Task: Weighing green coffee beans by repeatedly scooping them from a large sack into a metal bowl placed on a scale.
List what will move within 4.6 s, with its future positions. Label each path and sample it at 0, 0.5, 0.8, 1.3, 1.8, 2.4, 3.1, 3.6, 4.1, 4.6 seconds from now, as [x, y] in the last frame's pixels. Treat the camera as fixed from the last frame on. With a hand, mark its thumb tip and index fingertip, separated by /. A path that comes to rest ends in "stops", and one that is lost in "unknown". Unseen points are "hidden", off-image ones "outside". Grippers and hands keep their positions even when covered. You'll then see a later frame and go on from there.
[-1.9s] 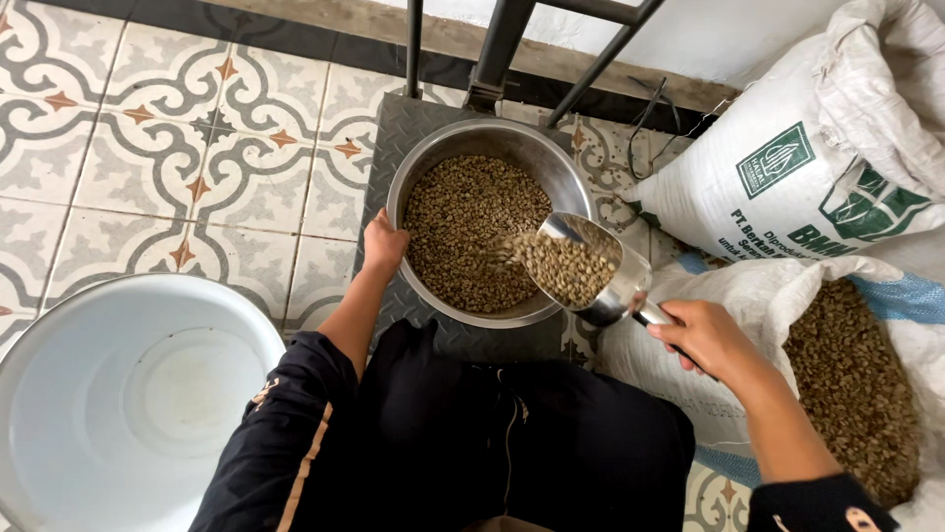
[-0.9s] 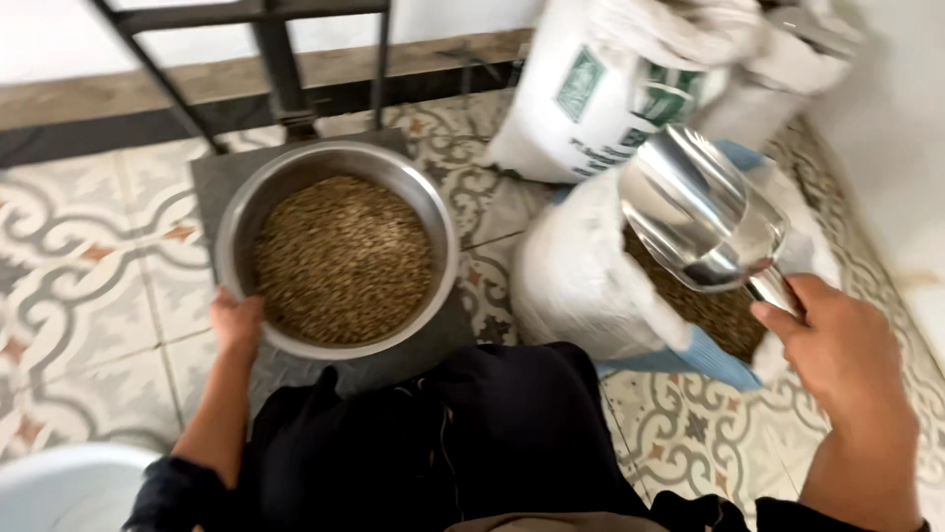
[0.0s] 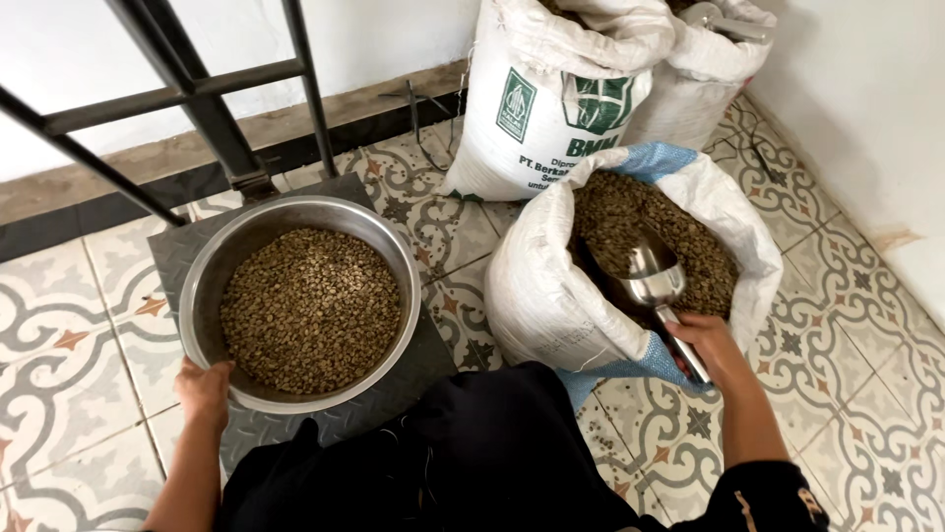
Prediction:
metal scoop: [651, 275] [681, 247] [574, 251] [434, 288] [378, 225] [693, 292] [653, 278] [688, 250] [467, 293] [344, 286]
left hand: [229, 364]/[210, 364] [227, 362]/[215, 351] [227, 361]/[216, 354] [222, 364]/[214, 351] [223, 367]/[214, 351] [225, 364]/[211, 360] [229, 360]/[211, 358] [230, 358]/[216, 354] [226, 359]/[214, 348] [226, 357]/[207, 339]
right hand: [663, 326]/[659, 335] [699, 334]/[692, 321] [636, 332]/[622, 309] [500, 306]/[503, 306] [446, 255]/[462, 240] [755, 329]/[780, 327] [677, 332]/[676, 345] [720, 337]/[711, 333] [546, 329]/[545, 333] [416, 307]/[425, 292]

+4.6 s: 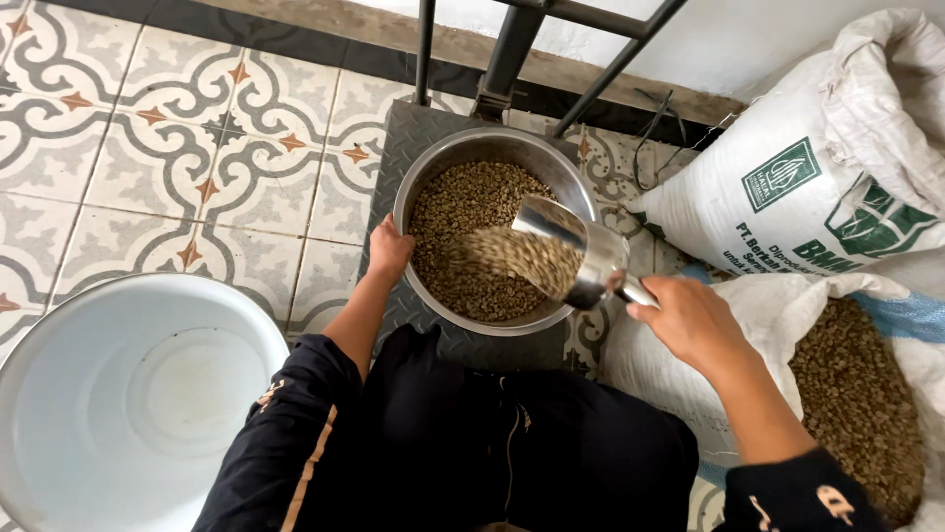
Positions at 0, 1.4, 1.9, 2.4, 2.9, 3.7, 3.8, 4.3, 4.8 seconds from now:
metal scoop: [573, 256] [851, 436] [874, 433] [909, 412] [630, 307] [643, 200] [750, 232] [871, 454] [842, 420]
right hand: [632, 316]/[640, 307] [870, 505]/[866, 528] [863, 512]/[849, 518] [909, 521]/[887, 509] [694, 379]/[686, 361] [698, 290]/[728, 247] [785, 342]/[808, 309] outside [839, 482]/[822, 488]

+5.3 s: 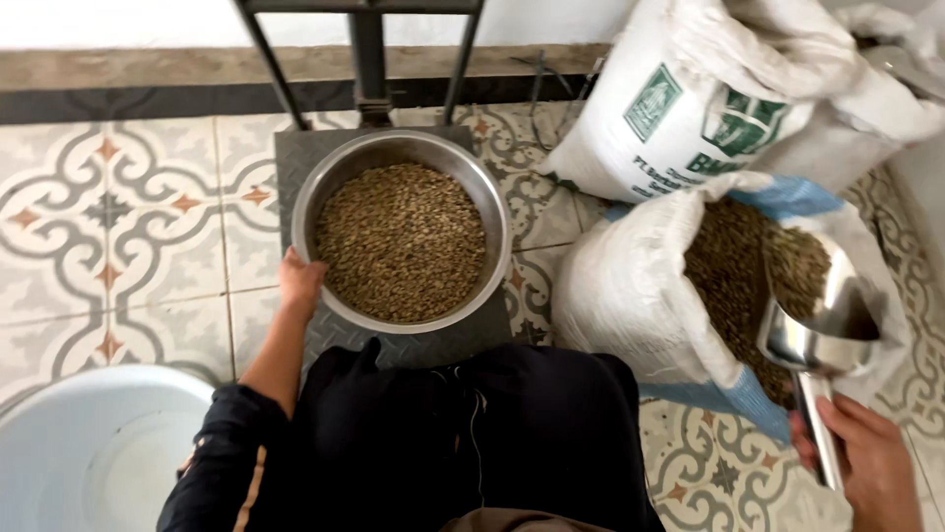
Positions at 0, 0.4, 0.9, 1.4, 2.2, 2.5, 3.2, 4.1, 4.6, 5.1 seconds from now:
metal scoop: [817, 313] [693, 263] [495, 182] [590, 134] [744, 315] [757, 306] [774, 274] [521, 186] [796, 275] [737, 320]
right hand: [815, 399]/[793, 390] [743, 362]/[726, 354] [548, 236]/[562, 221] [642, 229]/[662, 182] [762, 379]/[758, 392] [757, 371]/[751, 383] [811, 375]/[797, 376] [573, 229]/[590, 227] [847, 348]/[880, 378] [754, 380]/[753, 399]

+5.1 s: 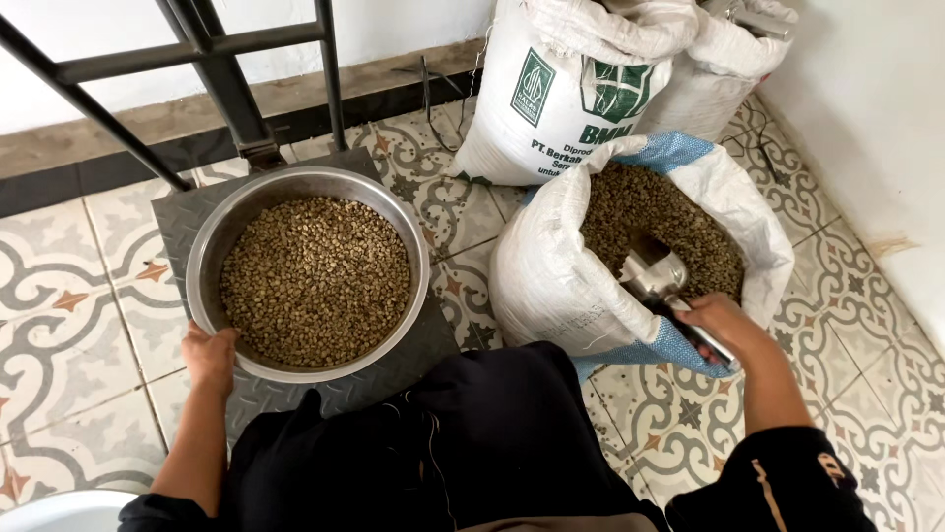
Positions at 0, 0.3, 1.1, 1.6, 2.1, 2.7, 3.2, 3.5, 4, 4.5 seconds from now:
metal scoop: [653, 270] [668, 261] [608, 240] [373, 269] [300, 203] [643, 201] [653, 269] [659, 265] [708, 251] [507, 260]
left hand: [233, 332]/[219, 328] [240, 330]/[224, 327] [234, 323]/[220, 315] [225, 326]/[203, 307] [224, 325]/[211, 304] [234, 329]/[222, 324] stops
right hand: [679, 321]/[683, 338] [683, 323]/[682, 331] [661, 324]/[657, 331] [448, 310]/[452, 292] [372, 241]/[370, 208] [667, 297]/[682, 262] [687, 318]/[690, 336] [675, 321]/[672, 335] [713, 332]/[705, 329] [588, 322]/[571, 293]

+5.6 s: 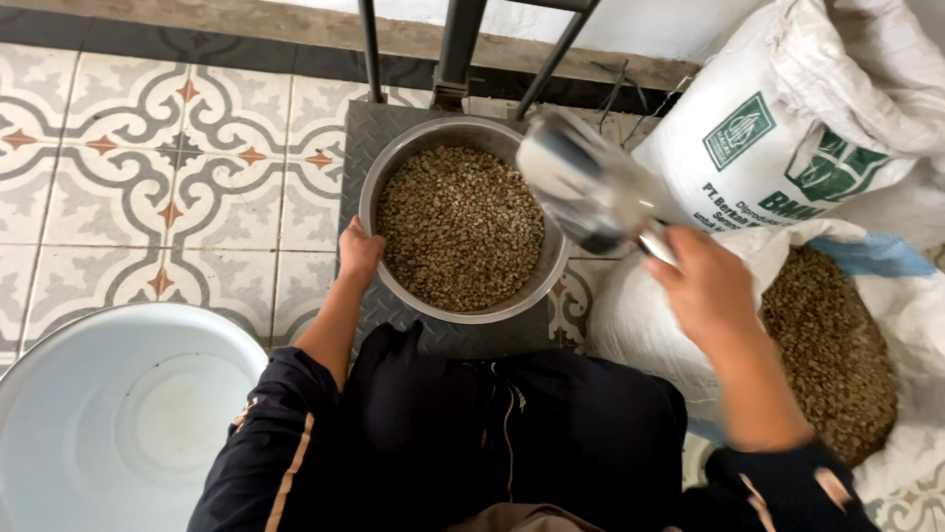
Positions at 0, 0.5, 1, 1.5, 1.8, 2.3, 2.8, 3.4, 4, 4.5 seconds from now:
metal scoop: [588, 186] [872, 409] [804, 353] [871, 382] [855, 354] [590, 301] [612, 221] [821, 261] [809, 369] [840, 356]
right hand: [644, 263]/[666, 244] [933, 489]/[936, 521] [804, 410]/[800, 429] [853, 471]/[839, 458] [872, 468]/[859, 445] [664, 352]/[686, 365] [664, 282]/[681, 295] [848, 374]/[855, 366] [831, 436]/[818, 449] [831, 436]/[824, 437]

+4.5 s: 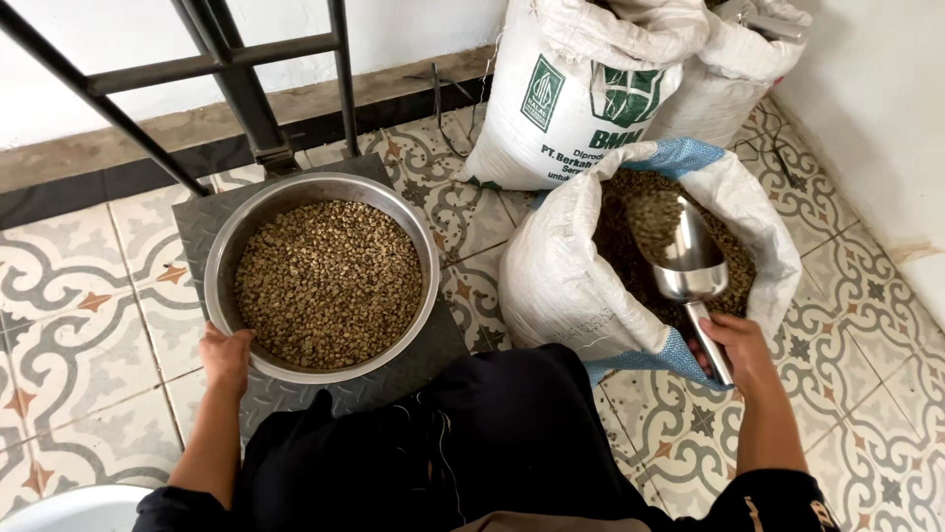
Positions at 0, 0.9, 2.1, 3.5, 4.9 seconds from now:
metal scoop: [681, 254] [539, 242] [365, 181] [686, 247] [329, 244]
left hand: [254, 329]/[235, 331] [244, 328]/[231, 317] [242, 330]/[233, 308] [250, 331]/[235, 328] [245, 330]/[236, 314]
right hand: [700, 324]/[699, 326] [612, 314]/[597, 287] [435, 249]/[440, 216] [695, 320]/[689, 317] [390, 260]/[390, 234]

